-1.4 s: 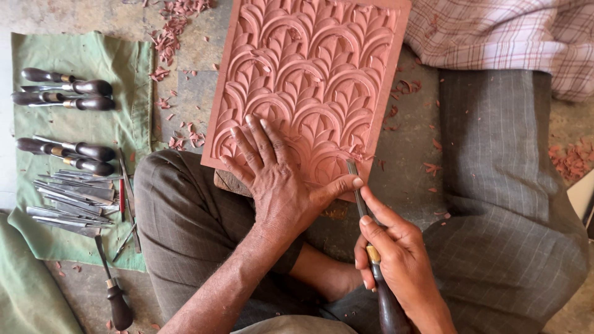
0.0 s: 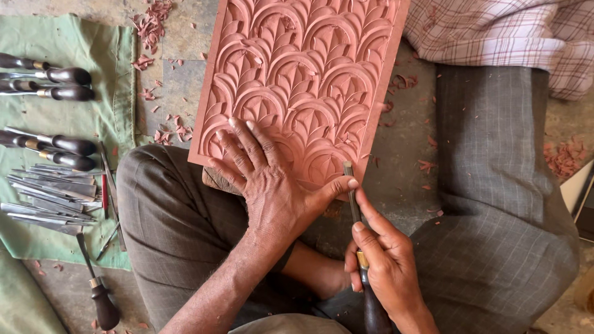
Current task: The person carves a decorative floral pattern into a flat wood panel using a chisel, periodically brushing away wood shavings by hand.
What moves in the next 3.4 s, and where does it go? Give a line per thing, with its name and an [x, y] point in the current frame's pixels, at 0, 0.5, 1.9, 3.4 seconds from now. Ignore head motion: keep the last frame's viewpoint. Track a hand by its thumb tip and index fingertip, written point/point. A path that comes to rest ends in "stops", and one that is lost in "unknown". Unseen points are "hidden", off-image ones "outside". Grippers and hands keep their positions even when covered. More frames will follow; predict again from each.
dark-handled carving chisel: [362, 258] [370, 255] [379, 249] [376, 241]
left hand: [352, 187]/[245, 122] [352, 184]/[246, 121] [352, 181]/[249, 123] [345, 172]/[246, 122]
right hand: [359, 229]/[356, 191] [363, 224]/[356, 185] [369, 217]/[357, 183] [362, 207]/[350, 172]

